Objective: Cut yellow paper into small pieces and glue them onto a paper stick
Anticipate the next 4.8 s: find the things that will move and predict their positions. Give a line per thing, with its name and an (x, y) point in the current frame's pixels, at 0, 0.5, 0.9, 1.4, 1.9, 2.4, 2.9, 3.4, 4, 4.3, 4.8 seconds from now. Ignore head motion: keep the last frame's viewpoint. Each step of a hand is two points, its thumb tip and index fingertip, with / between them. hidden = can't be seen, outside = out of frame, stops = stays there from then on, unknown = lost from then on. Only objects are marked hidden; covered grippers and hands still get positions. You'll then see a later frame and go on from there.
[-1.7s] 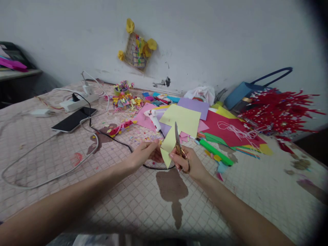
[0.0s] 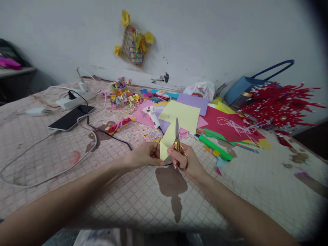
gold-handled scissors: (178, 142) (181, 141) (181, 141) (180, 142) (175, 145) (175, 145) (175, 145) (170, 146) (166, 151) stops
small folded yellow paper: (164, 152) (166, 149) (166, 149) (166, 149) (162, 154) (161, 153) (161, 154) (157, 148) (152, 139) stops
right hand: (169, 150)/(171, 154) (172, 146)/(174, 151) (171, 146)/(174, 152) (170, 147)/(174, 153) (167, 151)/(169, 156) (167, 152)/(169, 158) (166, 152)/(168, 158) (170, 148)/(167, 158) (165, 154)/(165, 163) (165, 157)/(167, 164) (165, 157)/(169, 165)

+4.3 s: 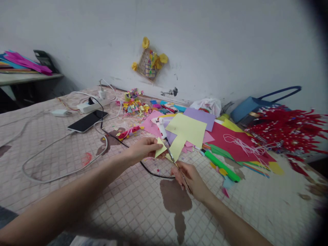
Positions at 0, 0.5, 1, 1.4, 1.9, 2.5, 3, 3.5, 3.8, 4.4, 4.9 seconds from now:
small folded yellow paper: (160, 148) (160, 148) (160, 148) (160, 149) (160, 148) (163, 154) stops
left hand: (166, 146)/(161, 150) (165, 146)/(161, 151) (164, 146)/(161, 151) (163, 145)/(160, 151) (165, 146)/(159, 150) (168, 152)/(165, 156) (168, 152)/(165, 156) (168, 153)/(162, 156) (168, 152)/(162, 156) (168, 154)/(163, 157) (168, 155)/(163, 158)

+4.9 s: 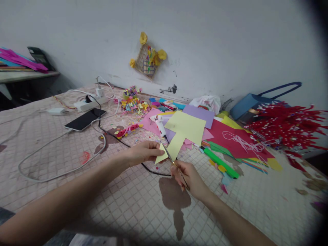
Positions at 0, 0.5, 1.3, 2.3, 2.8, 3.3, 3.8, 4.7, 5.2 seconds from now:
gold-handled scissors: (173, 163) (174, 155) (187, 151) (180, 153) (173, 162) (173, 163) (172, 162) (178, 155) (179, 155)
small folded yellow paper: (162, 154) (168, 155) (169, 154) (163, 149) (156, 138) (157, 139) (156, 139) (165, 159) (167, 163)
left hand: (166, 153)/(161, 155) (170, 154)/(166, 157) (170, 155)/(164, 158) (169, 154)/(168, 155) (161, 143)/(162, 143) (162, 143)/(162, 144) (162, 143)/(162, 143) (171, 165)/(170, 165) (172, 167)/(169, 169)
right hand: (170, 166)/(174, 177) (165, 163)/(168, 165) (178, 155)/(178, 160) (174, 157)/(173, 164) (171, 165)/(171, 175) (171, 165)/(171, 175) (170, 165)/(171, 175) (171, 161)/(171, 165) (172, 161)/(173, 166)

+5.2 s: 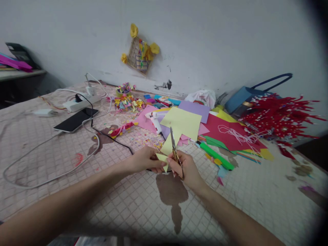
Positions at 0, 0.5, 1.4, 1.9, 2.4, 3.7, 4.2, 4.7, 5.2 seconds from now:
gold-handled scissors: (175, 151) (181, 149) (185, 147) (181, 147) (179, 147) (182, 148) (180, 160) (176, 152) (176, 151)
small folded yellow paper: (163, 160) (167, 159) (168, 153) (169, 157) (166, 160) (167, 156) (162, 160) stops
left hand: (168, 164)/(166, 166) (167, 157)/(167, 159) (165, 161)/(167, 153) (168, 160)/(164, 159) (168, 161)/(164, 153) (171, 168)/(165, 167) (166, 153)/(166, 159) (167, 155)/(164, 149) (166, 150)/(163, 157)
right hand: (168, 158)/(169, 163) (170, 156)/(173, 161) (175, 151)/(180, 160) (173, 154)/(176, 160) (173, 153)/(178, 166) (172, 155)/(174, 160) (171, 161)/(171, 162) (169, 159)/(170, 165) (170, 158)/(171, 165)

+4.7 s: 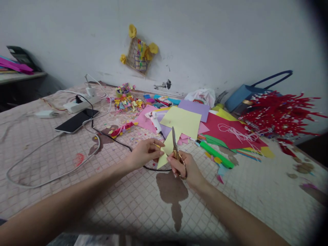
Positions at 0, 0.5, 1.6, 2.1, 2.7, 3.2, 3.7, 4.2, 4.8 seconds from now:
gold-handled scissors: (176, 150) (176, 150) (170, 153) stops
small folded yellow paper: (163, 159) (163, 159) (160, 149) stops
left hand: (166, 153)/(164, 148) (165, 149)/(162, 156) (162, 147)/(157, 151) stops
right hand: (168, 158)/(170, 164) (169, 157)/(170, 163) (169, 156)/(166, 168) (167, 159)/(167, 170) stops

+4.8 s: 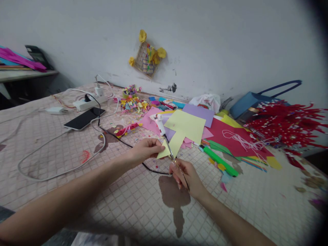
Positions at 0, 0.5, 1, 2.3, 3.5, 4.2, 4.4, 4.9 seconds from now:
gold-handled scissors: (173, 158) (173, 158) (174, 156) (182, 152) (179, 153) (181, 152) (180, 153) (172, 158)
small folded yellow paper: (163, 151) (164, 151) (164, 151) (169, 159) (169, 152) (168, 162) (166, 157) (159, 146)
left hand: (167, 148)/(162, 152) (167, 148)/(162, 151) (167, 148)/(162, 151) (171, 159)/(165, 162) (170, 154)/(167, 157) (172, 163)/(168, 162) (170, 156)/(164, 158) (163, 144)/(156, 145)
right hand: (171, 162)/(171, 173) (172, 162)/(172, 174) (172, 161)/(172, 172) (174, 158)/(177, 166) (172, 160)/(173, 165) (172, 160)/(173, 164) (171, 161)/(173, 166) (170, 164)/(170, 173)

